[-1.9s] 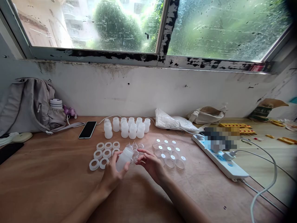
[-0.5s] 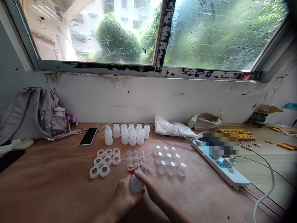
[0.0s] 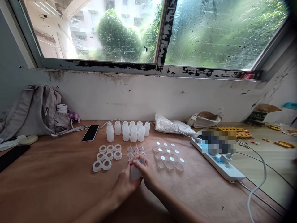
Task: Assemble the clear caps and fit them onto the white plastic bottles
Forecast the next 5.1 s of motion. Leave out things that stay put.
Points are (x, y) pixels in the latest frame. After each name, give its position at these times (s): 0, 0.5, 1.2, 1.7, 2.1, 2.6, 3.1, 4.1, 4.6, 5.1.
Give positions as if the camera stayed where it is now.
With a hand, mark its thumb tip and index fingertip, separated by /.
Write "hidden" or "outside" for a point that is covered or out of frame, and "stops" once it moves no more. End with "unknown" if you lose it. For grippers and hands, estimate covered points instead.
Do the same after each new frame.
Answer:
white plastic bottle: (135, 172) (130, 163) (127, 161) (127, 160) (128, 162) (127, 163) (127, 164) (126, 164) (132, 174) (132, 179)
screw ring with clear nipple: (140, 162) (136, 154) (132, 153) (137, 154) (138, 156) (138, 158) (140, 160) (139, 160) (146, 171) (146, 175)
clear dome cap: (161, 163) (161, 163) (152, 165) (142, 150) (142, 154) (144, 157) (144, 159) (144, 159) (151, 170) (150, 174)
left hand: (142, 178)/(140, 167) (135, 167)/(131, 157) (131, 164)/(127, 151) (129, 164)/(129, 153) (128, 166)/(129, 153) (131, 168)/(128, 158) (132, 168)/(129, 157) (130, 169)/(128, 158) (136, 181)/(135, 167) (135, 185)/(135, 171)
right hand: (134, 163)/(135, 164) (162, 153)/(161, 154) (149, 165)/(150, 159) (144, 153)/(142, 145) (144, 157)/(142, 148) (145, 160)/(142, 150) (145, 154)/(140, 153) (144, 162)/(140, 155) (148, 154)/(143, 164) (143, 161)/(143, 168)

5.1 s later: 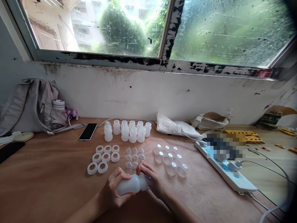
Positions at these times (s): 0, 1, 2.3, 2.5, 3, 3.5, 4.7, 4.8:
white plastic bottle: (128, 185) (134, 174) (117, 135) stops
screw ring with clear nipple: (143, 183) (139, 164) (116, 124) (116, 124) (117, 124) (116, 127) stops
clear dome cap: (148, 182) (141, 161) (117, 122) stops
white screw ring: (103, 167) (103, 167) (103, 167) (103, 167) (103, 167) (103, 167) (131, 164) (131, 165)
clear silicone nipple: (135, 165) (135, 165) (135, 165) (135, 165) (135, 165) (135, 165) (141, 158) (139, 160)
left hand: (131, 192)/(131, 177) (133, 181)/(136, 163) (120, 124)/(119, 122) (119, 125)/(119, 123) (117, 124)/(117, 122) (114, 150)/(117, 143) (136, 170)/(133, 158) (136, 172)/(133, 161)
right hand: (141, 166)/(141, 174) (152, 155)/(146, 153) (143, 160)/(142, 159) (142, 160)/(141, 159) (143, 159)/(142, 158) (143, 162)/(141, 161) (144, 162)/(142, 157) (143, 164)/(140, 159)

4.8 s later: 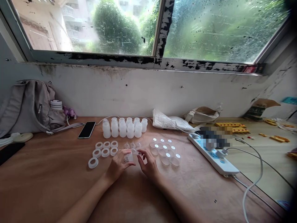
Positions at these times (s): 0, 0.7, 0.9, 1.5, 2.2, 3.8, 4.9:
clear silicone nipple: (136, 153) (133, 158) stops
left hand: (133, 164)/(131, 154) (134, 167)/(130, 157) (133, 163)/(132, 154) (129, 161)/(132, 153) (129, 163)/(133, 156) (131, 157)/(132, 158) (132, 157)/(132, 158)
right hand: (139, 156)/(137, 151) (135, 159)/(133, 154) (135, 158)/(134, 155) (132, 160)/(132, 155) (134, 163)/(132, 157) (134, 157)/(132, 158) (134, 157)/(132, 157)

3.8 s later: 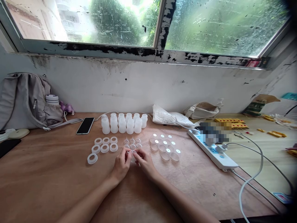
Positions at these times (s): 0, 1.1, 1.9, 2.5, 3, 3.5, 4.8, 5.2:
white screw ring: (132, 156) (132, 156) (132, 157) (132, 156) (133, 157) (132, 156) (130, 155) (139, 145)
clear silicone nipple: (133, 155) (132, 155) (133, 156) (133, 155) (133, 156) (132, 155) (133, 155) (142, 145)
left hand: (131, 152)/(132, 154) (132, 153)/(133, 153) (132, 153)/(130, 155) (132, 152)/(132, 154) (132, 153)/(131, 155) (132, 154)/(132, 153) (133, 158)/(131, 150) (123, 127)/(124, 124)
right hand: (134, 152)/(132, 154) (134, 153)/(132, 153) (133, 153)/(132, 156) (134, 152)/(132, 154) (134, 152)/(133, 154) (134, 154)/(133, 153) (137, 152)/(138, 155) (145, 143)/(145, 146)

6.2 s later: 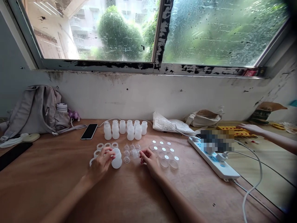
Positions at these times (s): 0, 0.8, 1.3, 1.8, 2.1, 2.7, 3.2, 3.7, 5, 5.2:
white screw ring: (136, 154) (137, 151) (135, 154) (135, 155) (136, 158) (135, 157) (136, 155) (140, 159) (134, 148) (133, 149)
clear silicone nipple: (139, 154) (140, 150) (138, 153) (138, 154) (139, 156) (138, 155) (139, 152) (143, 157) (137, 147) (137, 147)
white plastic bottle: (116, 159) (125, 157) (124, 159) (125, 160) (126, 162) (125, 161) (128, 162) (134, 167) (125, 153) (125, 153)
clear dome cap: (155, 151) (155, 151) (155, 151) (155, 151) (155, 151) (155, 151) (155, 151) (155, 151) (155, 150) (150, 145)
left hand: (113, 158)/(116, 155) (125, 162)/(126, 152) (124, 163)/(127, 152) (125, 164)/(127, 153) (126, 167)/(129, 155) (125, 166)/(128, 154) (130, 164)/(131, 157) (138, 175)/(137, 164) (126, 157)/(124, 146) (126, 158)/(124, 146)
right hand: (141, 151)/(141, 154) (143, 149)/(142, 150) (141, 151)/(141, 153) (141, 150)/(142, 155) (141, 150)/(145, 159) (140, 151)/(145, 159) (138, 155)/(136, 152) (137, 155)/(138, 156) (153, 146)/(154, 146) (155, 143)/(153, 141)

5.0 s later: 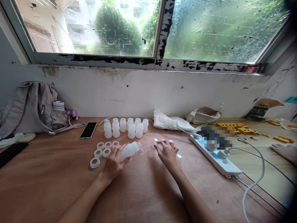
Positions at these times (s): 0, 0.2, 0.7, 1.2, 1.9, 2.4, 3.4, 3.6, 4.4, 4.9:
white screw ring: (136, 147) (136, 148) (138, 150) (144, 163) (144, 167) (133, 142) (123, 122) stops
clear silicone nipple: (140, 146) (140, 146) (142, 148) (149, 163) (149, 168) (137, 141) (123, 119) stops
white plastic bottle: (127, 152) (127, 153) (129, 154) (133, 163) (134, 166) (124, 147) (123, 130) stops
clear dome cap: (158, 148) (152, 143) (142, 148) (150, 163) (149, 168) (137, 141) (123, 120) stops
left hand: (128, 156)/(126, 145) (128, 157)/(126, 145) (129, 159)/(128, 147) (132, 169)/(135, 155) (132, 171)/(137, 158) (124, 153)/(121, 140) (112, 144)/(113, 140) (111, 144)/(111, 140) (97, 137)/(97, 132) (96, 135)/(93, 130)
right hand: (156, 144)/(156, 144) (158, 141)/(156, 140) (148, 147)/(146, 147) (151, 143)/(142, 154) (146, 148)/(142, 160) (139, 138)/(138, 139) (122, 121)/(123, 117) (128, 123)/(127, 120) (144, 151)/(141, 149) (142, 153)/(139, 152)

